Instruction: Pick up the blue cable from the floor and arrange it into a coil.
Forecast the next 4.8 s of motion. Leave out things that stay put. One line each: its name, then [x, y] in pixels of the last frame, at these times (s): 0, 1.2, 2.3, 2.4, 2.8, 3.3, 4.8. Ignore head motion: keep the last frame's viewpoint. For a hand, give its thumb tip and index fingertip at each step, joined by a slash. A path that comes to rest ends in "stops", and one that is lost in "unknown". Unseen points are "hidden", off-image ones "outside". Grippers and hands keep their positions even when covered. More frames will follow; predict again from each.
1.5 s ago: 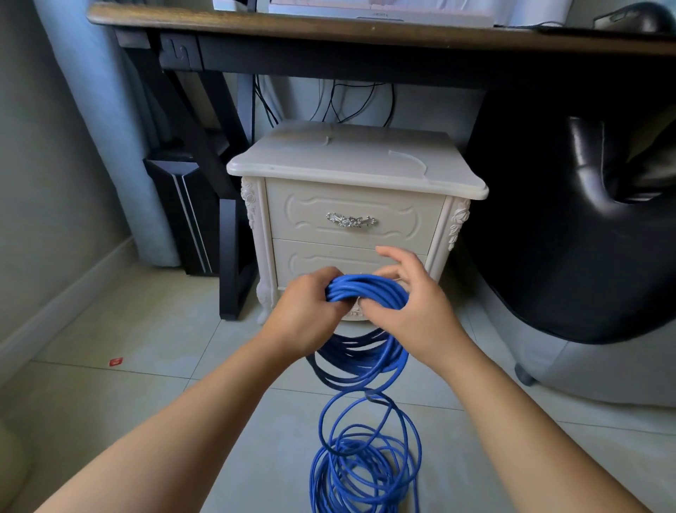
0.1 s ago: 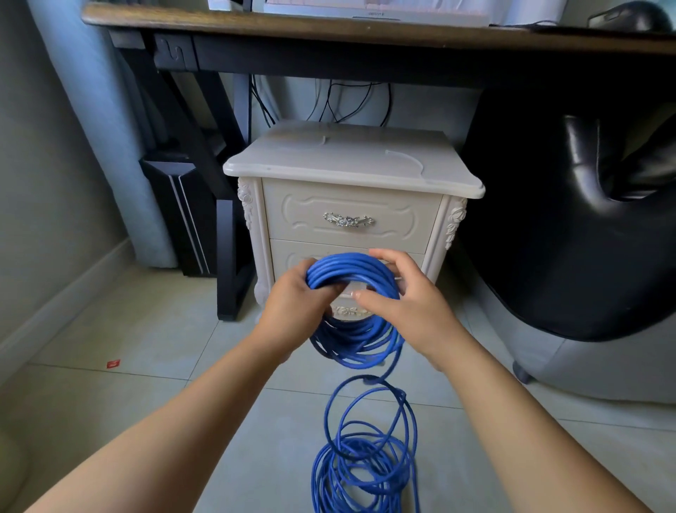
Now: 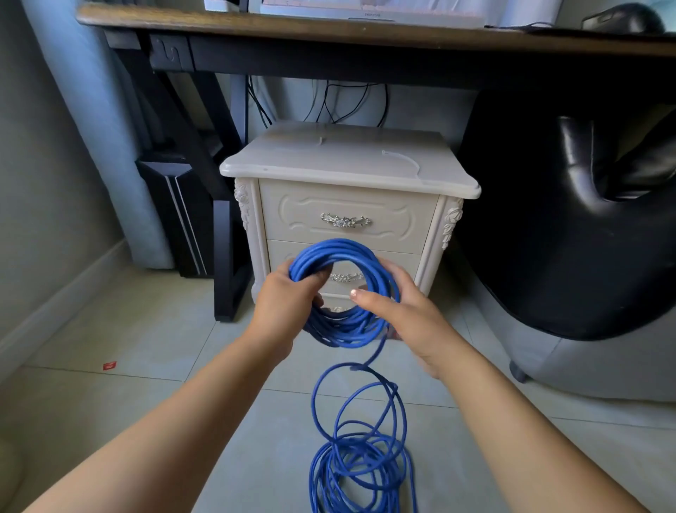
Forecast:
blue ethernet cable: [346, 330] [358, 344] [355, 337] [351, 339] [348, 336] [345, 324] [335, 337]
left hand: [329, 264]/[323, 270] [345, 294]/[341, 293] [348, 310]/[351, 249] [344, 305]/[354, 256] [329, 271]/[334, 262] [322, 268]/[325, 270] [318, 278]/[313, 288]
right hand: [345, 292]/[362, 259] [356, 302]/[362, 257] [374, 302]/[372, 286] [368, 303]/[366, 286] [346, 301]/[356, 278] [348, 296]/[364, 274] [325, 317]/[360, 253]

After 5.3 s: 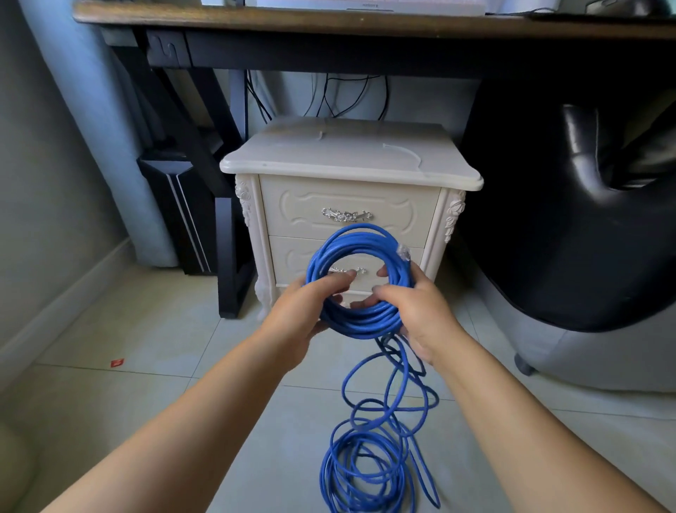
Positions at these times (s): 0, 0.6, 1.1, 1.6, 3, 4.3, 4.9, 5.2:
blue ethernet cable: [361, 323] [346, 356] [356, 350] [409, 289] [417, 276] [371, 365] [341, 344] [316, 317]
left hand: [353, 277]/[345, 271] [339, 294]/[338, 290] [362, 296]/[349, 268] [390, 353]/[372, 340] [392, 320]/[385, 326] [381, 340]/[383, 273] [328, 280]/[342, 254] [294, 253]/[303, 231]
right hand: [372, 299]/[377, 275] [345, 313]/[346, 284] [375, 297]/[368, 291] [416, 266]/[421, 268] [426, 248]/[436, 252] [392, 308]/[387, 303] [397, 255]/[388, 246] [440, 292]/[433, 295]

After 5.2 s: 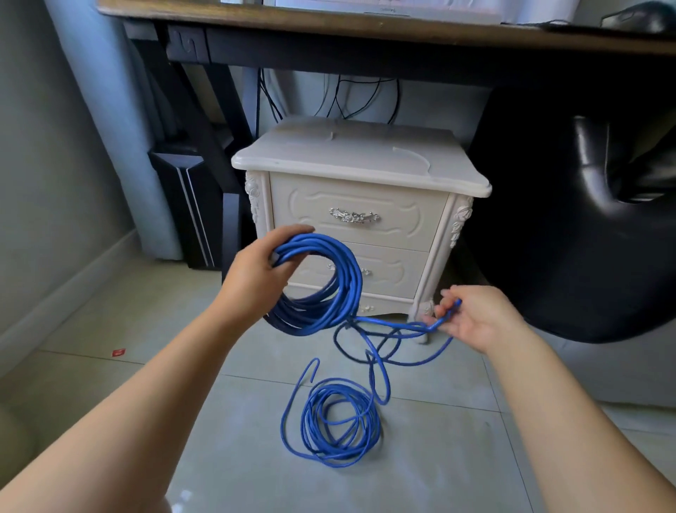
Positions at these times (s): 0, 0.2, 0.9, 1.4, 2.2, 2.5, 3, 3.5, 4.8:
blue ethernet cable: [322, 315] [324, 316] [404, 300] [426, 289] [442, 277] [470, 270] [458, 275] [446, 287] [354, 322]
left hand: [304, 251]/[314, 230] [308, 250]/[320, 227] [354, 265]/[341, 279] [431, 343]/[432, 343] [327, 298]/[336, 291] [331, 309]/[328, 302] [359, 317]/[352, 308] [314, 281]/[328, 292] [320, 265]/[323, 263]
right hand: [445, 296]/[438, 299] [412, 269]/[437, 259] [415, 274]/[419, 280] [437, 269]/[433, 273] [446, 258]/[455, 254] [470, 251]/[472, 237] [464, 257]/[460, 244] [457, 271]/[471, 267] [350, 285]/[361, 260]

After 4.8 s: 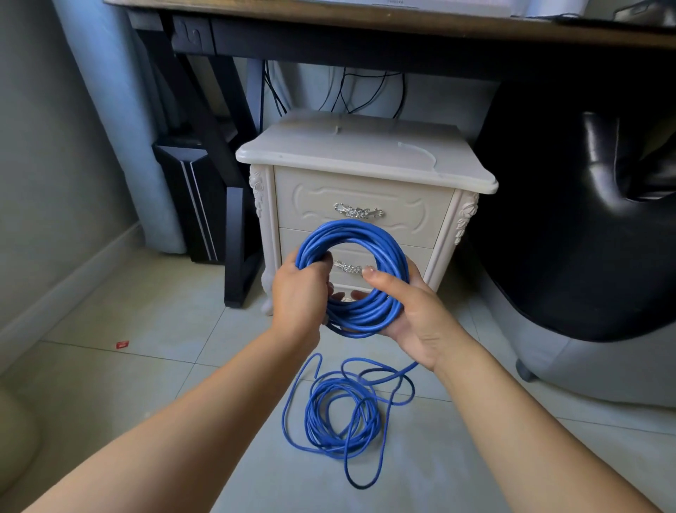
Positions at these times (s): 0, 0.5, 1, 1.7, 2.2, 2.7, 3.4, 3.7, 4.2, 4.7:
blue ethernet cable: [359, 317] [365, 328] [356, 336] [361, 327] [355, 358] [336, 314] [354, 319] [366, 330] [362, 348] [351, 322]
left hand: [325, 259]/[328, 257] [358, 282]/[351, 259] [349, 273]/[353, 253] [353, 265]/[344, 258] [351, 313]/[370, 286] [322, 256]/[317, 253] [345, 263]/[342, 266] [360, 293]/[358, 236] [350, 286]/[357, 281] [329, 249]/[327, 252]
right hand: [356, 280]/[367, 255] [389, 283]/[386, 270] [366, 279]/[362, 275] [372, 289]/[359, 292] [357, 328]/[363, 314] [377, 269]/[390, 245] [368, 279]/[375, 266] [392, 286]/[388, 269] [352, 297]/[366, 260] [400, 251]/[377, 286]

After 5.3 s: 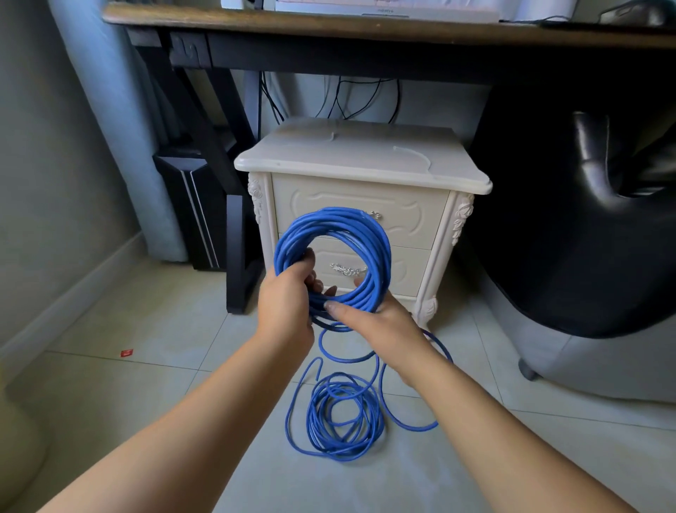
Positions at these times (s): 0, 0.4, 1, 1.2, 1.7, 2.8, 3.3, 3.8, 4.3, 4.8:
blue ethernet cable: [343, 301] [339, 306] [361, 329] [353, 356] [345, 342] [409, 299] [387, 337] [355, 404] [335, 398] [335, 370]
left hand: [312, 256]/[310, 261] [318, 253]/[317, 263] [354, 284]/[335, 226] [347, 325]/[374, 267] [327, 270]/[330, 267] [366, 289]/[348, 286] [380, 271]/[363, 246] [372, 342]/[358, 344] [360, 342]/[352, 333] [351, 319]/[354, 295]
right hand: [327, 305]/[330, 294] [346, 273]/[360, 301] [382, 298]/[383, 277] [368, 318]/[355, 295] [387, 264]/[354, 281] [426, 277]/[431, 270] [410, 301]/[402, 289] [341, 351]/[338, 334] [373, 273]/[359, 291] [365, 271]/[340, 291]

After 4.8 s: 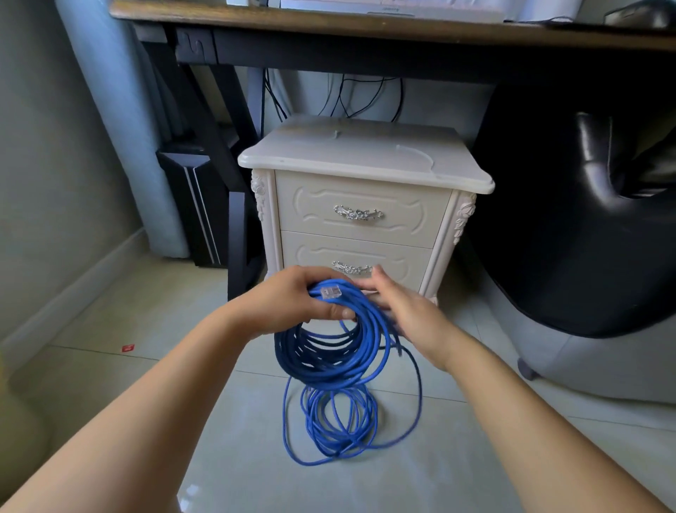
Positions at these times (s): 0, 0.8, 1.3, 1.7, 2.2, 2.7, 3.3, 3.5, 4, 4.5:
blue ethernet cable: [338, 365] [360, 334] [347, 346] [351, 325] [364, 331] [353, 352] [352, 346] [367, 330] [391, 300] [408, 291]
left hand: [354, 315]/[357, 292] [351, 293]/[354, 255] [345, 288]/[357, 275] [336, 255]/[335, 250] [352, 272]/[348, 268] [347, 291]/[356, 268] [346, 278]/[336, 268] [349, 258]/[349, 257] [396, 332]/[398, 309] [386, 317]/[384, 324]
right hand: [369, 267]/[343, 288] [381, 297]/[380, 280] [358, 300]/[358, 272] [357, 288]/[362, 264] [380, 295]/[384, 275] [353, 301]/[360, 263] [360, 304]/[359, 290] [385, 287]/[390, 277] [406, 270]/[415, 274] [424, 260]/[436, 260]

